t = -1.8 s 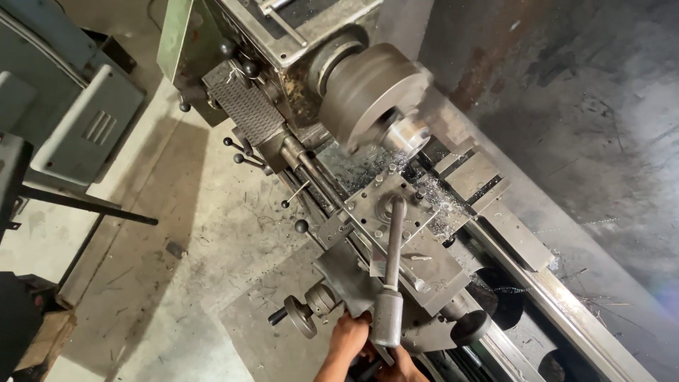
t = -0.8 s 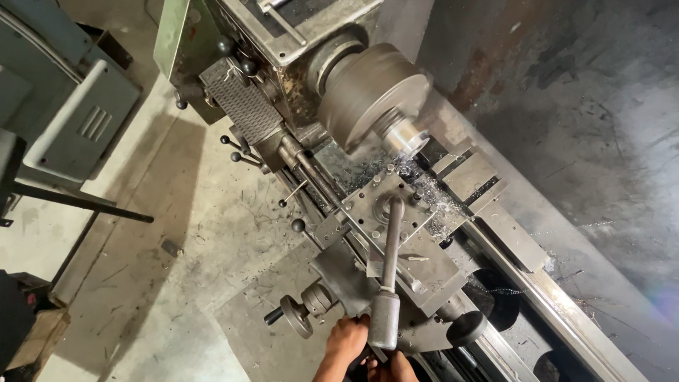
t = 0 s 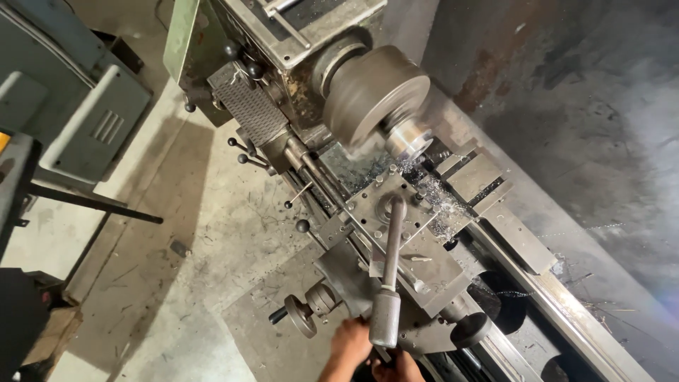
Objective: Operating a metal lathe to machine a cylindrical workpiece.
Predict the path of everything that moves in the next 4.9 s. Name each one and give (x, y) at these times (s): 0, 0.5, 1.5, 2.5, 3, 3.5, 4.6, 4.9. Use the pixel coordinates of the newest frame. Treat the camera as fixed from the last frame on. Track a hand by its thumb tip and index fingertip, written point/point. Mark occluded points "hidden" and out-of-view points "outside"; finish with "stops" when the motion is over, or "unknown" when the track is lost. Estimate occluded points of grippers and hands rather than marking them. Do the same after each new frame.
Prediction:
left hand: (371, 320)/(364, 321) (381, 357)/(377, 349) (382, 362)/(374, 325) (354, 342)/(328, 302) (386, 334)/(365, 313) (375, 326)/(378, 331) (396, 344)/(358, 313) (388, 333)/(361, 316)
right hand: (391, 338)/(374, 341) (374, 372)/(365, 367) (389, 341)/(381, 343) (384, 335)/(373, 340) (392, 335)/(376, 335) (374, 357)/(372, 337) (391, 335)/(374, 334) (394, 334)/(376, 337)

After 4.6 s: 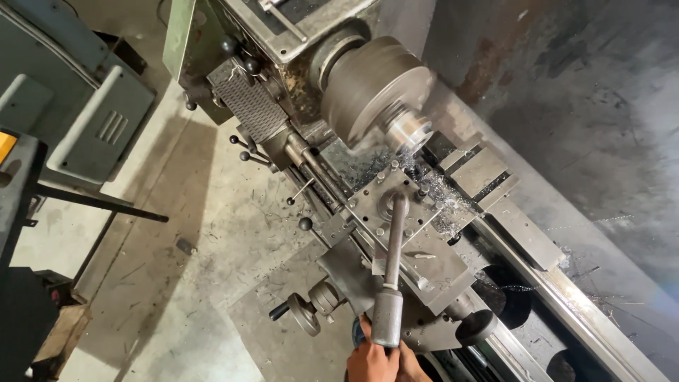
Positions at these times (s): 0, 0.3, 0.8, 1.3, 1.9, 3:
dark carriage handwheel: (390, 353) (392, 355) (386, 353) (383, 350) (379, 344) (380, 354)
left hand: (397, 345)/(359, 315) (389, 335)/(362, 317) (382, 321)/(374, 327) (374, 309)/(377, 323) (361, 311)/(370, 319) (375, 330)/(363, 323)
right hand: (393, 336)/(376, 334) (396, 334)/(378, 338) (390, 356)/(379, 334) (386, 331)/(369, 338) (390, 335)/(375, 345) (375, 354)/(371, 335)

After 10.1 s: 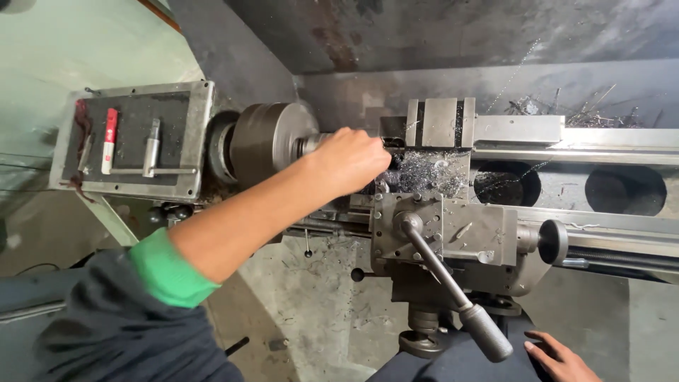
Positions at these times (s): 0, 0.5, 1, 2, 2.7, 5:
small chip brush: (393, 161) (380, 187) (392, 185) (303, 199) (321, 212) hidden
left hand: (364, 162)/(364, 164) (359, 170)/(362, 171) (362, 184)/(359, 186) (310, 210)/(309, 211) (319, 221)/(318, 219) (507, 340)/(509, 350)
right hand: (530, 344)/(529, 334) (531, 348)/(531, 338) (531, 344)/(531, 333) (529, 355)/(528, 343) (539, 367)/(537, 355) (414, 89)/(414, 86)

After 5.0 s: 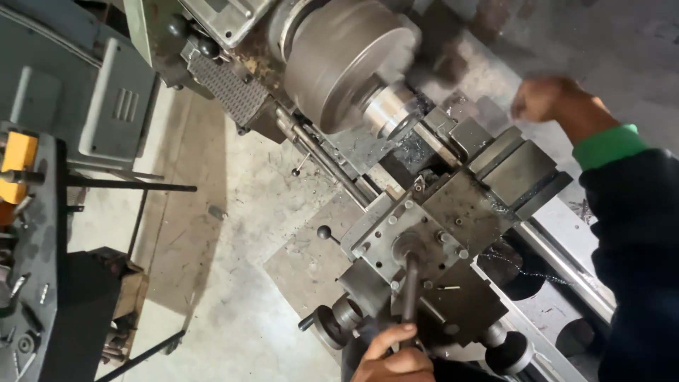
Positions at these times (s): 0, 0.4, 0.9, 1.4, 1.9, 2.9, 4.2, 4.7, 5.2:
dark carriage handwheel: hidden hidden hidden (421, 330) (405, 330) (380, 325) (390, 318) (389, 318) (381, 306)
steel cross-slide handwheel with black crank: (328, 327) (328, 327) (328, 327) (328, 327) (328, 327) (300, 302) stops
small chip brush: hidden (486, 8) (269, 68) hidden hidden hidden hidden hidden hidden
left hand: (424, 377)/outside outside (357, 371)/(364, 337) (361, 365)/(365, 356) (346, 366)/(345, 356) (343, 352)/(324, 310) (385, 316)/(372, 303) (378, 309)/(377, 303) (386, 311)/(364, 304)
right hand: (512, 94)/(513, 91) (519, 25)/(526, 37) (295, 141)/(330, 2) (434, 355)/(408, 338) (386, 317)/(382, 321) (377, 309)/(375, 307) (397, 339)/(393, 325) (393, 329)/(389, 311) (382, 341)/(378, 330)

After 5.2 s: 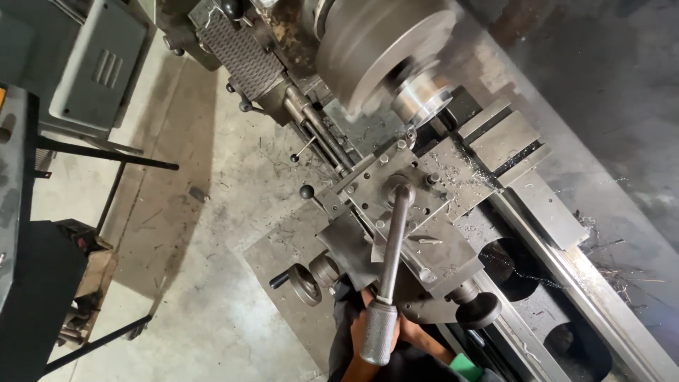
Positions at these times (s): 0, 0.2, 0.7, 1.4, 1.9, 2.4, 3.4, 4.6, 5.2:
dark carriage handwheel: (382, 300) (381, 296) (378, 296) (380, 298) (390, 300) (378, 298) (386, 300) (397, 306) (385, 301)
left hand: (392, 302)/(369, 294) (392, 301)/(373, 296) (382, 299)/(381, 290) (389, 303)/(371, 294) (389, 296)/(379, 286) (384, 328)/(371, 287) (312, 306)/(303, 268) (392, 301)/(379, 295) (382, 288)/(366, 277)
right hand: (379, 336)/(374, 326) (382, 333)/(376, 326) (387, 306)/(378, 307) (401, 322)/(387, 335) (398, 295)/(381, 297) (390, 284)/(380, 290) (388, 291)/(384, 295) (405, 298)/(390, 299) (389, 289)/(378, 288)

